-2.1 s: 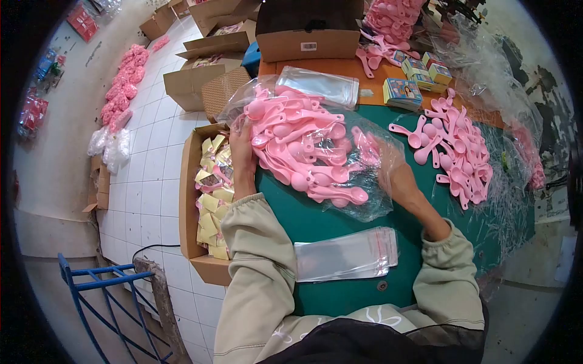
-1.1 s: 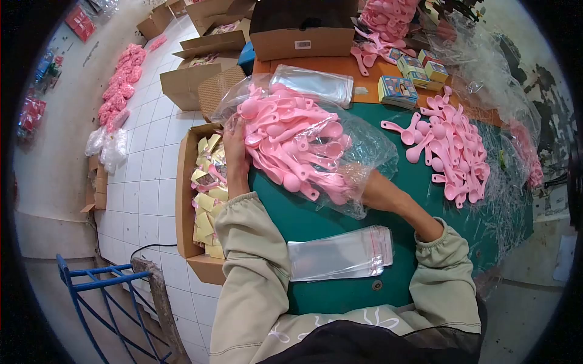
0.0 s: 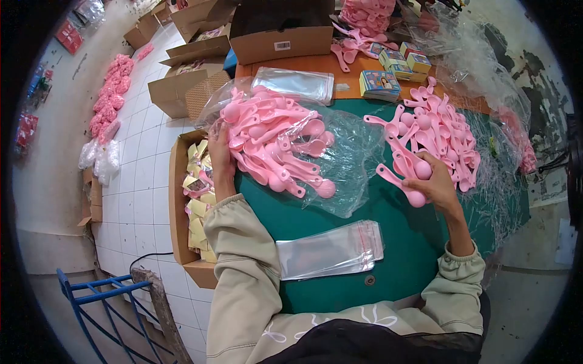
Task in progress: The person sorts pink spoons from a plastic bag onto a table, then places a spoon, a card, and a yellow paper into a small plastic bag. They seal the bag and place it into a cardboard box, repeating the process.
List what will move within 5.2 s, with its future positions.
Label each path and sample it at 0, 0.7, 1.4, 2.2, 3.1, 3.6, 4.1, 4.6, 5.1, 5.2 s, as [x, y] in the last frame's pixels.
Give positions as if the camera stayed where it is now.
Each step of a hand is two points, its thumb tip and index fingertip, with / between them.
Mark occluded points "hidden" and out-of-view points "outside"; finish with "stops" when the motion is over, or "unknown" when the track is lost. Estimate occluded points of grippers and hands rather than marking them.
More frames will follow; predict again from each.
bunch of pink spoons: hidden [306, 162] [339, 167] [448, 132] hidden hidden hidden hidden hidden hidden
bunch of pink spoons: hidden hidden hidden hidden [328, 173] [354, 181] [360, 178] [354, 177] [359, 186] [394, 164]
right hand: [403, 184]/[408, 162] [312, 186]/[301, 158] [351, 184]/[345, 174] [453, 139]/[455, 124] [324, 185]/[319, 177] [359, 192]/[352, 175] [359, 203]/[367, 175] [349, 197]/[368, 159] [371, 195]/[373, 174] [403, 173]/[407, 159]

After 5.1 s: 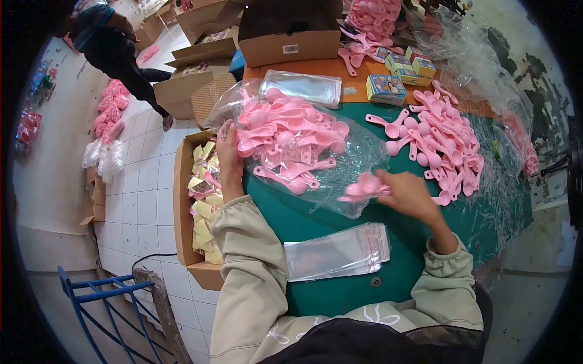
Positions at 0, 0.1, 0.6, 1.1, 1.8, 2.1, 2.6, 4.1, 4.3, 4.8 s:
pile of pink spoons: [440, 141] [440, 141] [448, 141] [460, 139] stops
bunch of pink spoons: [366, 188] [401, 167] hidden hidden hidden hidden hidden hidden hidden hidden
bunch of pink spoons: hidden hidden hidden hidden [334, 153] [365, 174] [385, 177] [400, 183] [399, 184] [399, 173]
right hand: [378, 197]/[380, 177] [410, 176]/[414, 162] [388, 133]/[386, 114] [427, 128]/[429, 119] [342, 169]/[333, 145] [366, 191]/[363, 174] [382, 197]/[381, 174] [398, 190]/[394, 178] [398, 195]/[394, 182] [408, 184]/[409, 171]

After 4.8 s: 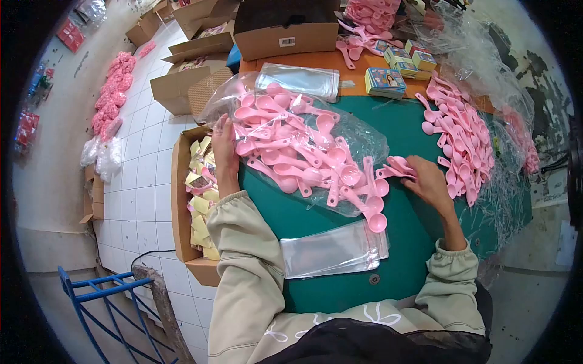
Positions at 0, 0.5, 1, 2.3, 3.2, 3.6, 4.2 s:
bunch of pink spoons: [398, 168] [450, 123] hidden hidden hidden hidden hidden
bunch of pink spoons: [373, 188] [373, 188] [370, 190] [369, 168] hidden hidden hidden
bunch of pink spoons: hidden hidden hidden hidden [340, 167] [372, 183] [386, 188]
right hand: [407, 179]/[408, 166] [458, 138]/[461, 124] [369, 203]/[374, 162] [384, 182]/[385, 172] [339, 184]/[330, 150] [365, 195]/[362, 173] [392, 200]/[391, 179]

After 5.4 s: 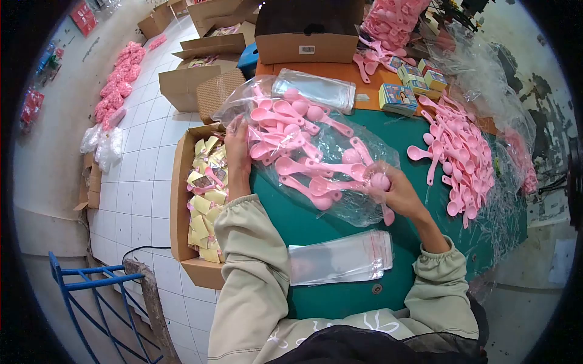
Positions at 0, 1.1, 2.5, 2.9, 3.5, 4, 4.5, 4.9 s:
bunch of pink spoons: [369, 179] [397, 202] hidden hidden hidden hidden hidden hidden
bunch of pink spoons: hidden [320, 182] [308, 179] [356, 186] hidden hidden hidden hidden
bunch of pink spoons: hidden hidden hidden hidden hidden [294, 156] [316, 157] [374, 182]
right hand: [364, 191]/[366, 177] [410, 216]/[414, 207] [326, 194]/[318, 166] [370, 201]/[369, 184] [329, 185]/[311, 161] [307, 167]/[296, 150] [332, 166]/[320, 148] [394, 198]/[385, 188]

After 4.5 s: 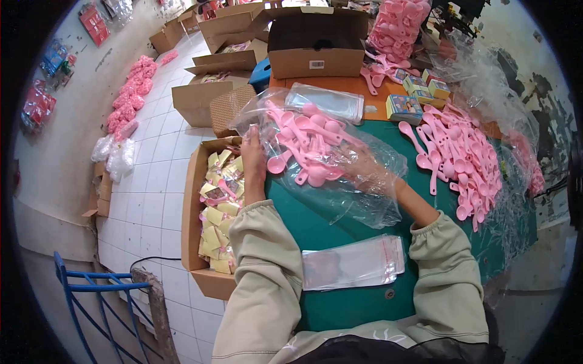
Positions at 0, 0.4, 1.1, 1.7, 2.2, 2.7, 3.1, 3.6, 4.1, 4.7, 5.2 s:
bunch of pink spoons: [328, 166] [385, 187] hidden hidden hidden hidden hidden hidden hidden hidden hidden
bunch of pink spoons: hidden hidden [321, 139] [370, 168] [382, 184] [367, 182] [431, 181] hidden hidden hidden hidden
bunch of pink spoons: hidden hidden hidden hidden [337, 168] [337, 168] [337, 168] [335, 168] [329, 178] [382, 182] hidden
right hand: [344, 173]/[332, 156] [404, 201]/[395, 192] [327, 157]/[313, 140] [379, 187]/[376, 177] [396, 210]/[395, 186] [376, 206]/[378, 180] [444, 200]/[437, 184] [352, 201]/[346, 175] [340, 192]/[337, 165] [395, 197]/[393, 184] [387, 200]/[371, 184]

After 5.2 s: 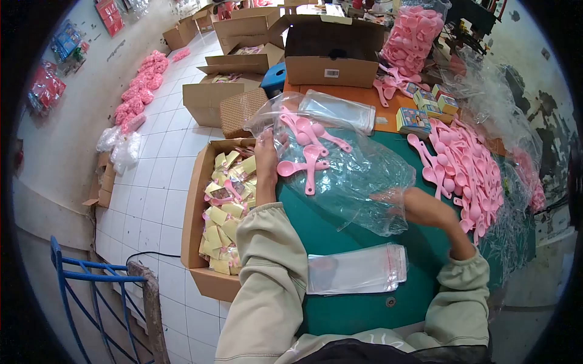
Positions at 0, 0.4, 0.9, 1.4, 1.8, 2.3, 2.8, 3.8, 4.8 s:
bunch of pink spoons: [308, 153] [305, 150] [312, 156] [315, 151] [318, 154] [321, 167] [348, 184] [449, 184] hidden
right hand: [393, 209]/[380, 193] [318, 182]/[307, 145] [321, 175]/[321, 151] [323, 165]/[327, 146] [319, 167]/[325, 146] [330, 186]/[329, 166] [364, 198]/[358, 181] [444, 188]/[445, 173] [339, 180]/[321, 152]

